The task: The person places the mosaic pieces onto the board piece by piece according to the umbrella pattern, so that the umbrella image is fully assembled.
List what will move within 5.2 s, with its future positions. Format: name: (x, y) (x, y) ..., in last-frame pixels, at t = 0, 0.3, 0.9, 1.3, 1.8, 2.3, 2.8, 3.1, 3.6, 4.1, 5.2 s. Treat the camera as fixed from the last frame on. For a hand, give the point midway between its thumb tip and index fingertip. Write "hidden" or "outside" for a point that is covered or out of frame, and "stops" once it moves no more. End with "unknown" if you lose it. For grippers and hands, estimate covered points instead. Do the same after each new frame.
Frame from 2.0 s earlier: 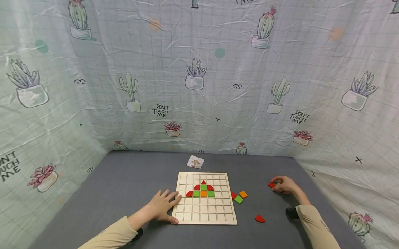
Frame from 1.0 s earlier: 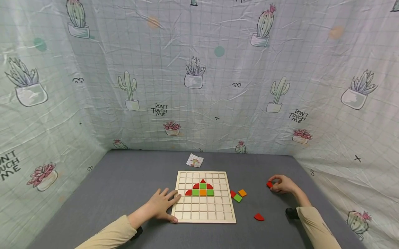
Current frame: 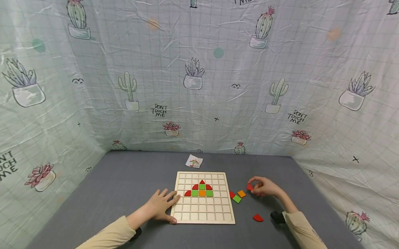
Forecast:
red quarter-circle mosaic piece: (250, 187) (242, 188) (226, 191) (220, 192) (216, 193) stops
right hand: (249, 189) (242, 189) (225, 192) (219, 193) (215, 193) (215, 194) (215, 195) (216, 194) (220, 190) (231, 191) (244, 195)

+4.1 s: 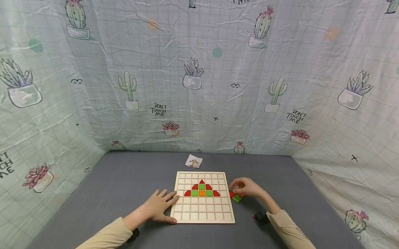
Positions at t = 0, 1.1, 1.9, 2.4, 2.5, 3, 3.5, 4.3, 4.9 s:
green square mosaic piece: (237, 198) (237, 198) (237, 200) (241, 202) (240, 202) (241, 203) (240, 200) (226, 197) (210, 199)
right hand: (231, 191) (244, 194) (239, 200) (241, 203) (241, 204) (242, 204) (241, 202) (228, 199) (212, 201)

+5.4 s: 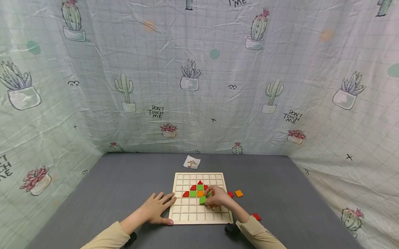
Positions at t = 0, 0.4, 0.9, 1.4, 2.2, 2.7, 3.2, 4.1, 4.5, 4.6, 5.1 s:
right hand: (203, 202) (201, 202) (202, 202) (202, 203) (205, 200) (222, 195) (237, 192) (240, 195) (243, 196) stops

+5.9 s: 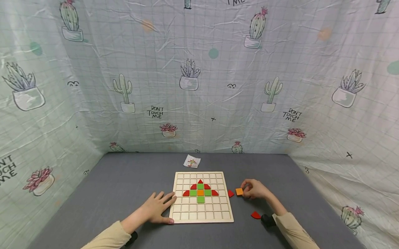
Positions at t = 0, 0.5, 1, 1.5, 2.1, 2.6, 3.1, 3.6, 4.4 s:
orange square mosaic piece: (239, 192) (232, 191) (224, 195) (213, 202) (204, 205) (201, 206) stops
right hand: (241, 193) (234, 193) (225, 197) (214, 204) (206, 207) (203, 208) (202, 209) (203, 209) (217, 202)

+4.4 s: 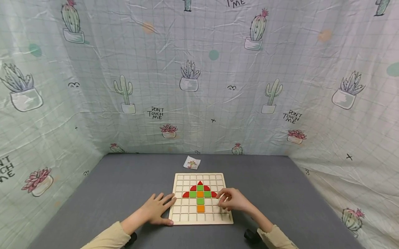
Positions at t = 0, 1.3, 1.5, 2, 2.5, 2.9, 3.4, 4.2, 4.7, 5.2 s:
red quarter-circle mosaic piece: hidden (255, 217) (254, 215) (249, 209) (249, 208) (248, 207) (247, 207) (245, 207) (241, 206) (226, 207)
right hand: (217, 203) (255, 218) (253, 217) (248, 211) (256, 212) (250, 210) (247, 210) (246, 209) (242, 206) (227, 206)

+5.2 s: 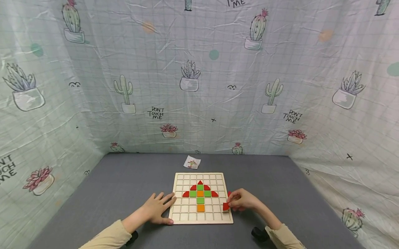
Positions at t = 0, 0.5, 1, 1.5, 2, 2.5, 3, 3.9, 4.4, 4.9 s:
red quarter-circle mosaic piece: (226, 207) (213, 209) (204, 212) (201, 215) stops
right hand: (227, 206) (214, 208) (205, 210) (202, 213) (201, 214) (203, 212) (218, 199) (227, 196) (230, 197) (233, 198)

